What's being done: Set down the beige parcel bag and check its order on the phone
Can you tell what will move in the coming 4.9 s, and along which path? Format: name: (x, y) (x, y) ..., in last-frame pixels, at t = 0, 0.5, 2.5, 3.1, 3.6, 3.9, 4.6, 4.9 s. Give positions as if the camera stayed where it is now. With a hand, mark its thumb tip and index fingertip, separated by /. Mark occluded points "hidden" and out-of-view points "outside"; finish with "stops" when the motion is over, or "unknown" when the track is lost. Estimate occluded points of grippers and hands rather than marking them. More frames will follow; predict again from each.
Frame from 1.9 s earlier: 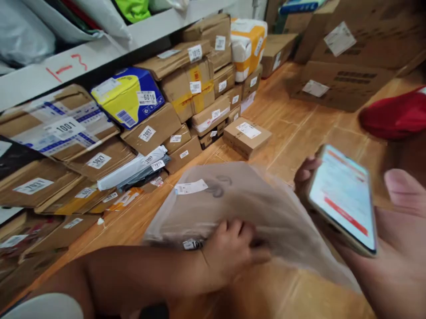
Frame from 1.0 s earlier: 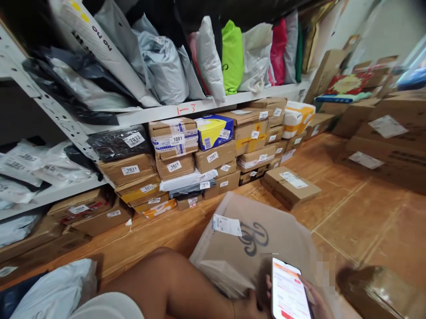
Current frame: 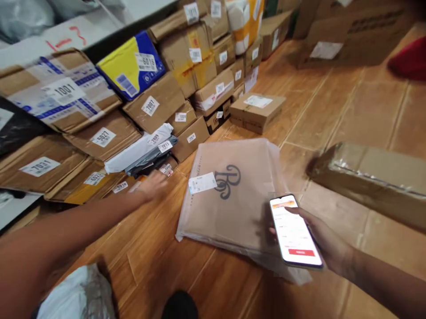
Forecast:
smartphone: (295, 231) (284, 230) hidden hidden hidden (245, 226) stops
left hand: (161, 185)/(167, 186) (128, 172)/(141, 170) unknown
right hand: (280, 213)/(274, 218) (270, 213)/(264, 220) unknown

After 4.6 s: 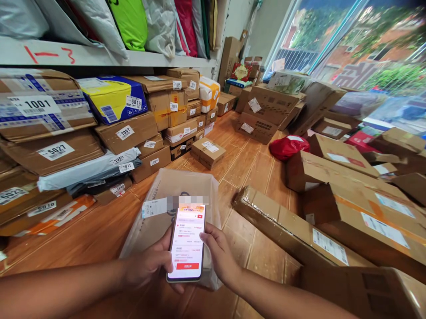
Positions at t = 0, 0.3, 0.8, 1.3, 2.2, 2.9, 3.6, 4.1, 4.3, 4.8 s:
left hand: (171, 273)/(188, 225) (171, 269)/(189, 221) (173, 270)/(186, 218) (172, 271)/(188, 224) (173, 273)/(193, 230) (177, 276)/(193, 230) (176, 269)/(189, 221) (179, 276)/(198, 232) (177, 278)/(195, 234) (172, 273)/(185, 220)
right hand: (200, 234)/(190, 233) (198, 234)/(189, 234) (193, 230)/(188, 234) (197, 235)/(189, 238) (196, 228)/(191, 223) (201, 213)/(200, 215) (201, 227)/(196, 217) (196, 215)/(197, 212) (198, 217)/(199, 213) (199, 232)/(195, 221)

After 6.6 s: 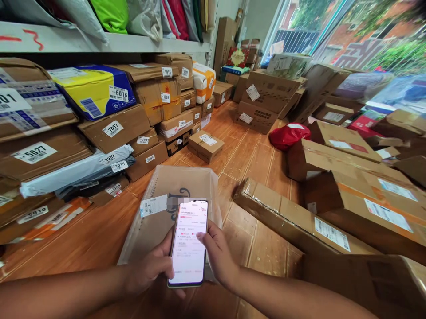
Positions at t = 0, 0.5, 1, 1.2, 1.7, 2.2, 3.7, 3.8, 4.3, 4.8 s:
left hand: (170, 275)/(186, 221) (171, 276)/(183, 219) (170, 279)/(190, 224) (172, 281)/(189, 226) (171, 284)/(191, 229) (170, 285)/(190, 228) (179, 280)/(193, 230) (177, 282)/(193, 232) (169, 280)/(188, 229) (168, 268)/(184, 220)
right hand: (197, 233)/(192, 226) (197, 231)/(191, 226) (200, 232)/(192, 227) (201, 232)/(193, 230) (201, 232)/(192, 230) (201, 234)/(192, 230) (194, 212)/(196, 210) (198, 214)/(197, 212) (195, 235)/(194, 225) (186, 271)/(185, 230)

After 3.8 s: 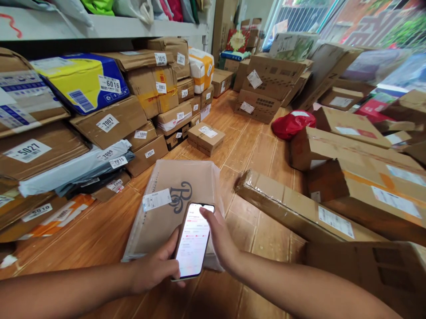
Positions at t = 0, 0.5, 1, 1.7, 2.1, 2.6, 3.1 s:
smartphone: (193, 241) (189, 240) (186, 234) (186, 234) (186, 233) stops
left hand: (180, 274)/(195, 225) (172, 272)/(191, 223) (171, 261)/(186, 213) (171, 262)/(185, 212) (172, 262)/(184, 212) (173, 260)/(186, 211) (179, 253)/(184, 208)
right hand: (199, 207)/(198, 205) (197, 228)/(196, 218) (190, 263)/(187, 224) (189, 265)/(187, 224) (188, 264)/(187, 223) (191, 259)/(189, 223) (202, 208)/(195, 222)

